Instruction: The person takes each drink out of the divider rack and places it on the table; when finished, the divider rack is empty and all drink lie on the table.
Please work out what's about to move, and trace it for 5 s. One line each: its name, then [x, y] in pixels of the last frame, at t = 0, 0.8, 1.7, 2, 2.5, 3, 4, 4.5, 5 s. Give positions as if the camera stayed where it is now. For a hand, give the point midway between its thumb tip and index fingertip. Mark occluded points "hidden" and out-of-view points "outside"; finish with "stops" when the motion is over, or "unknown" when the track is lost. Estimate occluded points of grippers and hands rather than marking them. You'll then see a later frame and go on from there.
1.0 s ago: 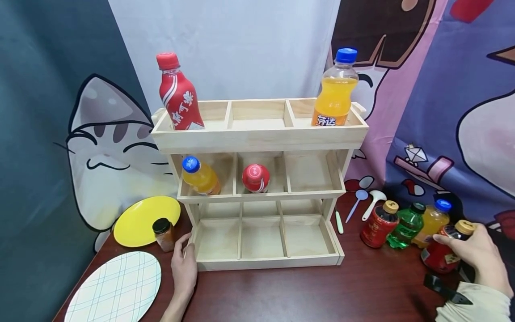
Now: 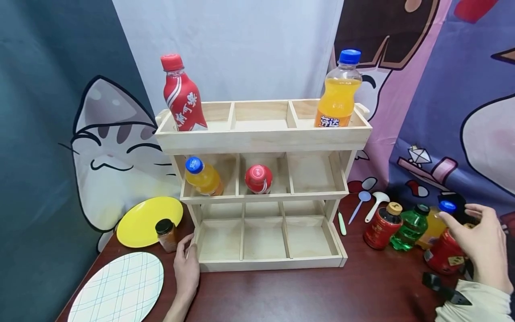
red cola bottle: [258, 179] [258, 179] [258, 179] [258, 179] [258, 179] [259, 181] [258, 183] [265, 181] [269, 179]
right hand: [463, 212] [400, 191] [316, 189] [300, 185] [264, 179] [249, 180] [249, 184] [257, 180] [259, 177]

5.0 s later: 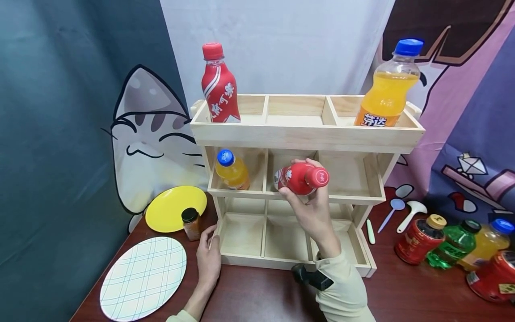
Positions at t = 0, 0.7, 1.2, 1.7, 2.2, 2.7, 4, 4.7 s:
red cola bottle: [299, 178] [295, 190] [286, 199] [304, 216] [342, 231] [401, 236] [467, 269] [475, 270]
right hand: [292, 175] [287, 182] [277, 192] [297, 209] [337, 224] [398, 226] [466, 250] [490, 248]

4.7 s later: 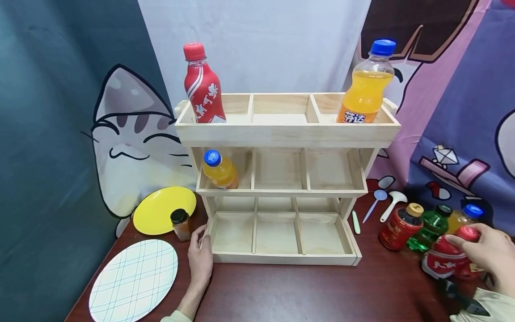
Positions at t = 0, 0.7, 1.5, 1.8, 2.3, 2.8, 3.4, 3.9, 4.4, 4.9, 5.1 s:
orange soda bottle with blue cap: [220, 170] [220, 170] [220, 170] [220, 170] [220, 170] [220, 170] [221, 170] [228, 174] [238, 175] [244, 173] [247, 172]
right hand: [461, 232] [459, 222] [393, 197] [359, 193] [303, 181] [236, 175] [214, 174] [218, 173] [226, 173] [231, 171] [234, 170]

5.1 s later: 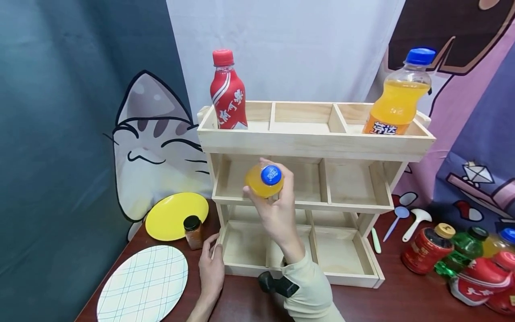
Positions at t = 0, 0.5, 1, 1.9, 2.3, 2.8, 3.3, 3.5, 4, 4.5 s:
orange soda bottle with blue cap: [265, 181] [259, 193] [269, 216] [339, 256] [380, 253] [418, 255] [434, 262] [436, 264] [448, 274] [448, 275]
right hand: [255, 177] [249, 190] [261, 212] [337, 248] [379, 239] [418, 238] [440, 245] [444, 249] [453, 263] [449, 259]

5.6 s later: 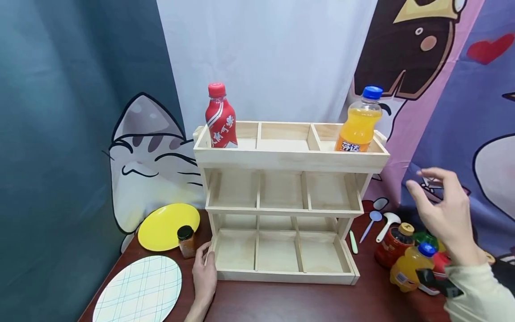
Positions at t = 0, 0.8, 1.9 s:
orange soda bottle with blue cap: [359, 125] [358, 125] [385, 98]
right hand: [418, 179] [369, 101] [381, 79]

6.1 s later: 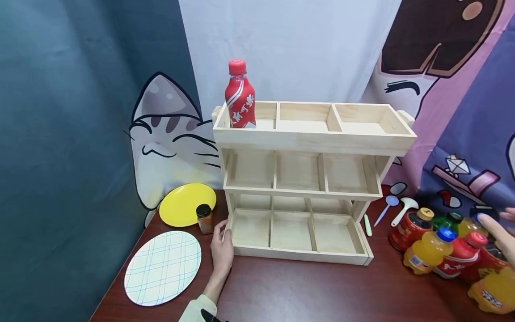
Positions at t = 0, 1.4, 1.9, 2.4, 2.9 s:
red cola bottle: [241, 98] [241, 98] [240, 98] [243, 97] [268, 54]
right hand: [502, 213] [271, 90] [230, 91] [231, 91] [255, 44]

